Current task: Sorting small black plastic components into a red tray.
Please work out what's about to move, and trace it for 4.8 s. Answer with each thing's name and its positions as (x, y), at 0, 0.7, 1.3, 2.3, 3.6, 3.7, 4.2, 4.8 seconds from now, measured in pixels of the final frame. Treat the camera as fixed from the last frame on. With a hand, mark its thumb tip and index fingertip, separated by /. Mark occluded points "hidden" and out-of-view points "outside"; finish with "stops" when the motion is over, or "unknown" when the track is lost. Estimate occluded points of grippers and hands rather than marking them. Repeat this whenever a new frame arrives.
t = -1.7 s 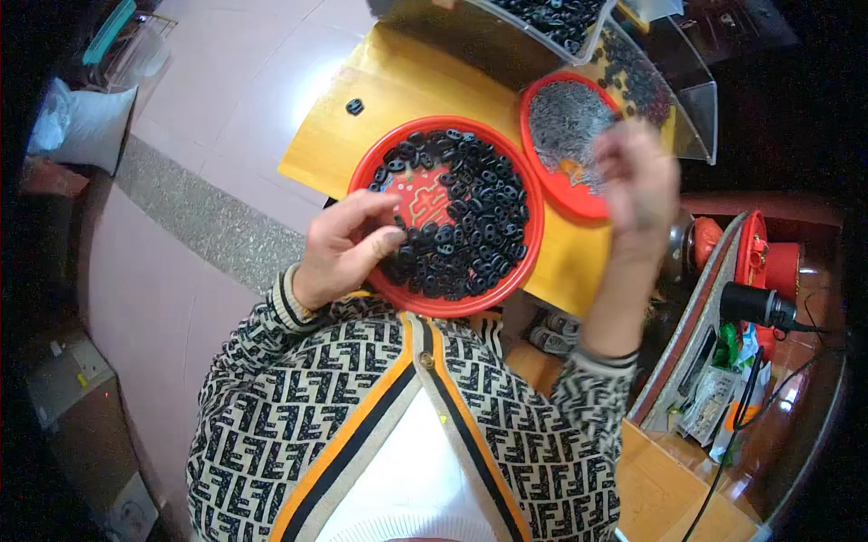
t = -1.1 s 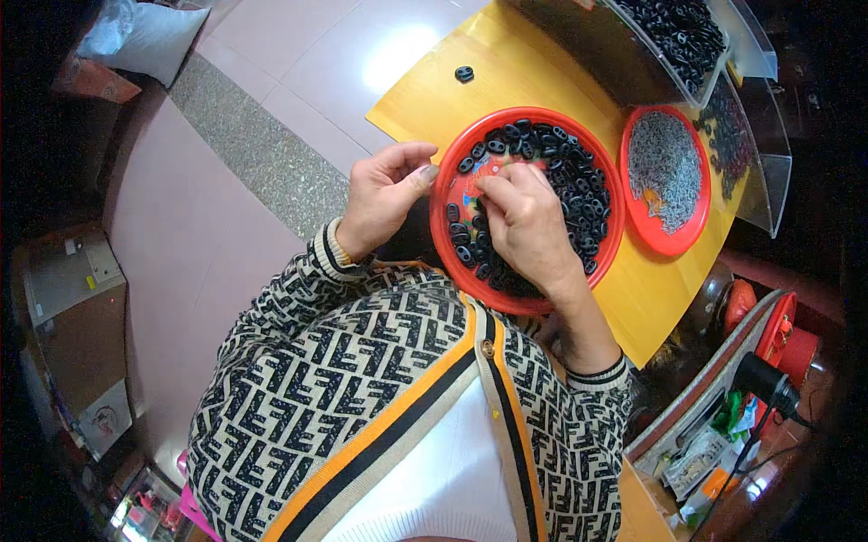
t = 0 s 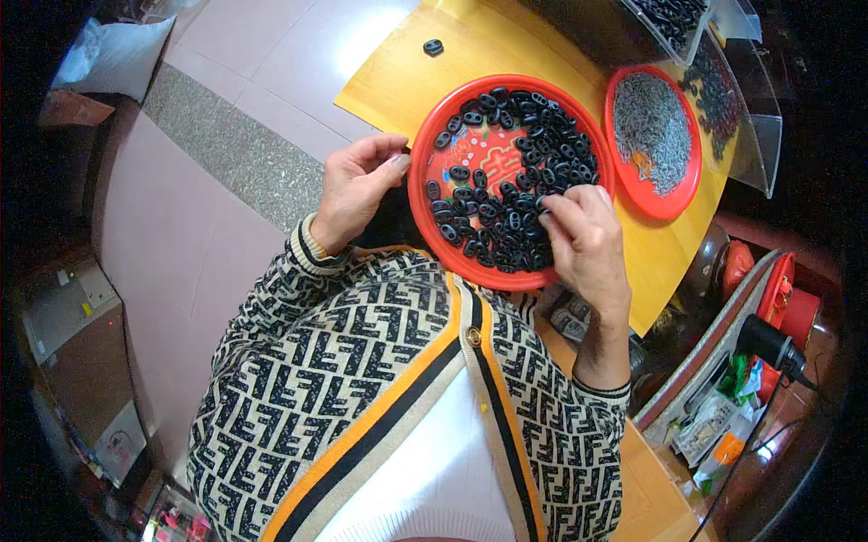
left hand: (404, 159)/(409, 144) (402, 157)/(405, 139) (405, 156)/(407, 139) (418, 163)/(418, 154) (477, 150)/(477, 144) (477, 161)/(481, 147) (480, 174)/(487, 161) (480, 176)/(490, 164)
right hand: (552, 219)/(554, 206) (585, 220)/(589, 201) (562, 183)/(558, 172) (563, 160)/(547, 147) (527, 178)/(527, 169) (521, 182)/(519, 168) (517, 182)/(515, 173) (515, 185)/(510, 172)

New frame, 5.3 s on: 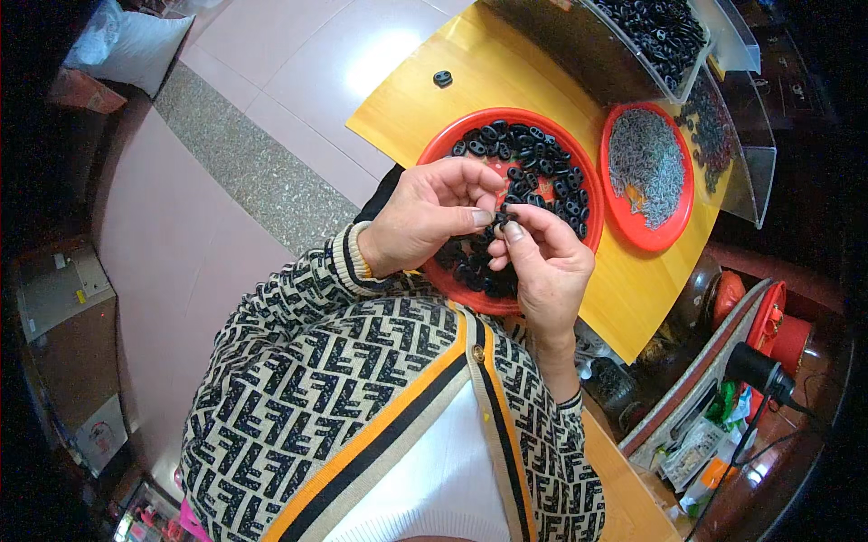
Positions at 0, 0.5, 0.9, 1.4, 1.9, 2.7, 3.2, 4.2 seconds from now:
small black plastic insert: (503, 218) (502, 220) (504, 222) (549, 226) (553, 233) (527, 220) (528, 209) (520, 217)
tiny silver metal spring: (495, 215) (496, 218) (500, 220) hidden hidden (522, 214) (520, 209) (512, 217)
left hand: (485, 216)/(500, 185) (489, 221)/(501, 191) (492, 221)/(503, 203) (506, 186)/(524, 164) (507, 177)/(517, 170) (503, 227)/(517, 213) (499, 229)/(507, 210) (487, 217)/(493, 199)
right hand: (511, 225)/(508, 207) (502, 229)/(501, 213) (504, 232)/(503, 218) (552, 233)/(551, 218) (555, 238)/(553, 226) (542, 223)/(530, 211) (535, 216)/(529, 203) (520, 223)/(519, 217)

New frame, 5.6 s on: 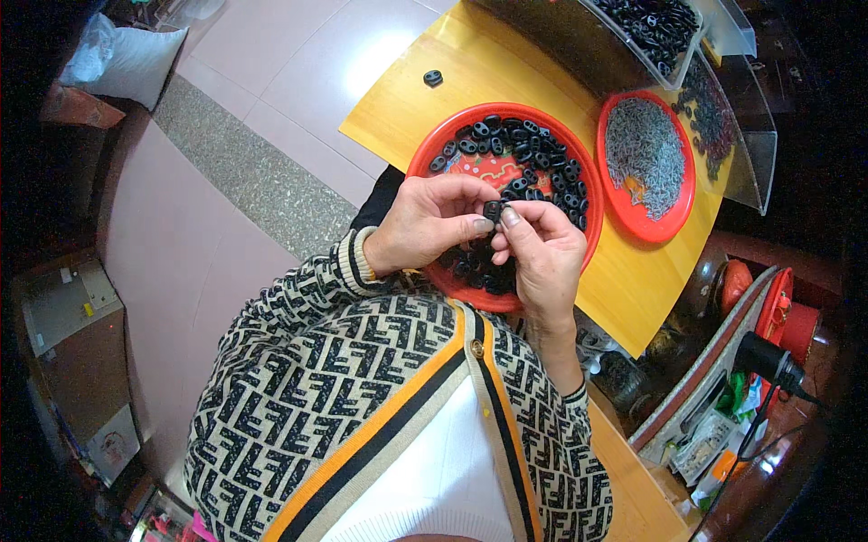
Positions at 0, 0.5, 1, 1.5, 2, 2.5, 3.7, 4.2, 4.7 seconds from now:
black oval two-hole plastic housing: (492, 211) (494, 219) (496, 218) (495, 217) (504, 238) (511, 238) (509, 218) (518, 217) hidden
left hand: (487, 222)/(498, 199) (488, 227)/(501, 206) (492, 228)/(505, 207) (492, 228)/(503, 209) (497, 248)/(510, 229) (497, 247)/(525, 224) (505, 230)/(519, 204) (514, 234)/(530, 209) (495, 234)/(505, 208)
right hand: (510, 212)/(504, 207) (513, 221)/(506, 214) (513, 220)/(508, 215) (509, 219)/(504, 214) (516, 240)/(508, 227) (521, 237)/(510, 229) (526, 224)/(516, 214) (530, 220)/(521, 219) (769, 151)/(761, 148)

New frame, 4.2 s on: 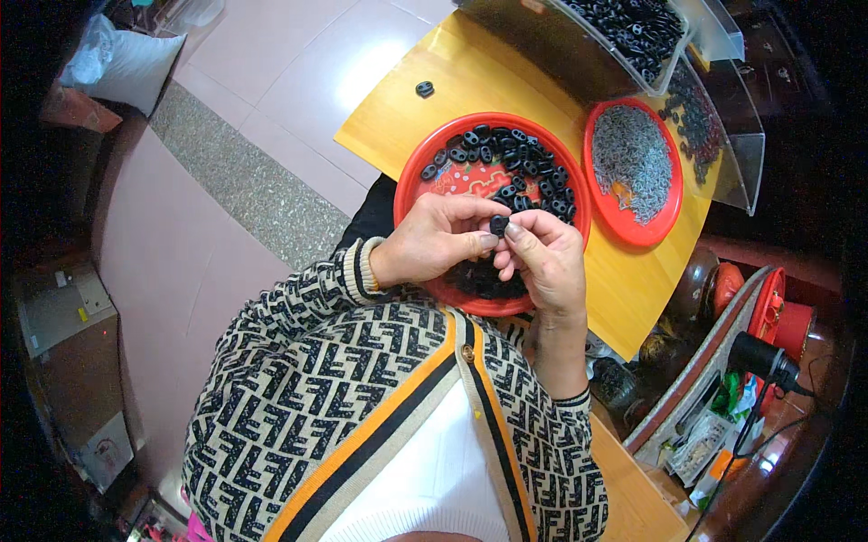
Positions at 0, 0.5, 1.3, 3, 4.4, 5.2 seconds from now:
left hand: (495, 241)/(511, 217) (477, 242)/(487, 217) (621, 466)/(638, 435) unknown
right hand: (511, 227)/(502, 226) (749, 147)/(741, 145) (666, 202)/(669, 193) (595, 215)/(596, 207) (513, 196)/(509, 189) (564, 222)/(569, 214)

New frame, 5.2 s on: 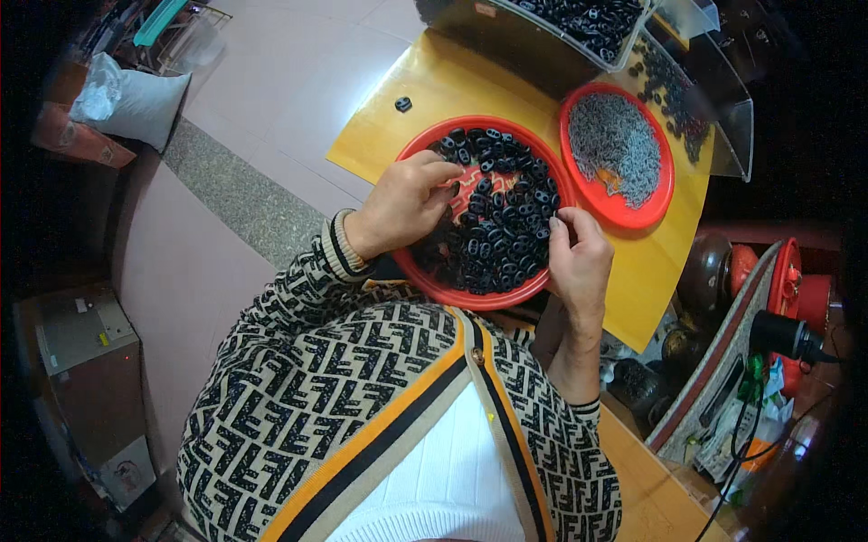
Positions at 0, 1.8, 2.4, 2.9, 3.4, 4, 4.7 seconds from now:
left hand: (444, 192)/(456, 178) (428, 203)/(435, 191) (581, 174)/(587, 172) (584, 178)/(586, 177) (576, 180)/(573, 168) (593, 183)/(591, 168) (462, 213)/(468, 205)
right hand: (558, 222)/(563, 214) (511, 202)/(511, 203) (492, 252)/(496, 247) (467, 260)/(473, 254) (439, 256)/(441, 248) (461, 244)/(464, 238) (478, 246)/(475, 237)

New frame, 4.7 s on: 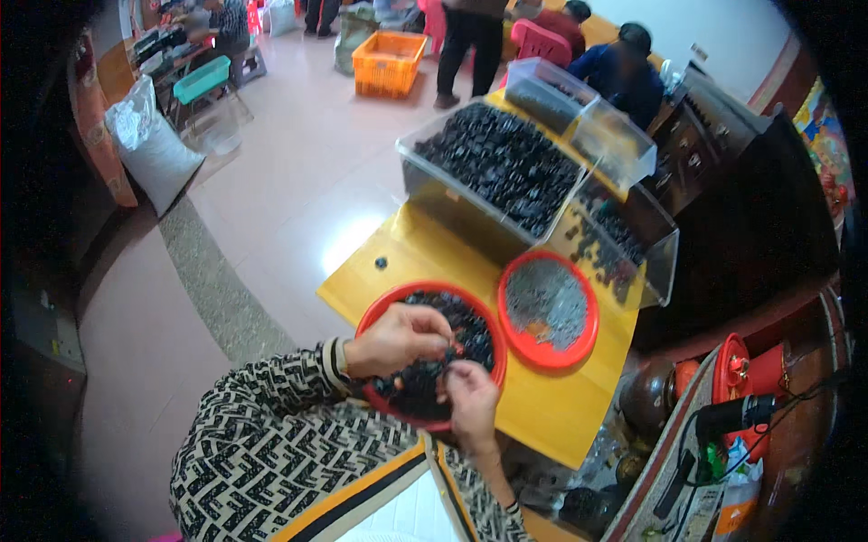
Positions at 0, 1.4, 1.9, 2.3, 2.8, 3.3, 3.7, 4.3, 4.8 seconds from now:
small black plastic insert: hidden (464, 367) (465, 368) (473, 363) (462, 373) (478, 378) (475, 374) (473, 353) (472, 355)
black oval two-hole plastic housing: hidden hidden hidden hidden hidden hidden (442, 330) (462, 353) (457, 355)
tiny silver metal spring: hidden (457, 367) (461, 368) (468, 367) (458, 372) (462, 365) (464, 359) stops
left hand: (444, 344)/(448, 339) (453, 369)/(459, 344) (457, 371)/(462, 357) (464, 369)/(469, 349) (456, 373)/(460, 362) (433, 333)/(447, 326) (436, 337)/(442, 330) (453, 354)/(459, 352) (450, 358)/(454, 356)
right hand: (450, 375)/(448, 368) (466, 373)/(468, 365) (466, 372)/(466, 368) (476, 365)/(475, 361) (462, 376)/(462, 371) (480, 380)/(479, 375) (477, 376)/(475, 371) (478, 355)/(476, 350) (479, 357)/(475, 351)

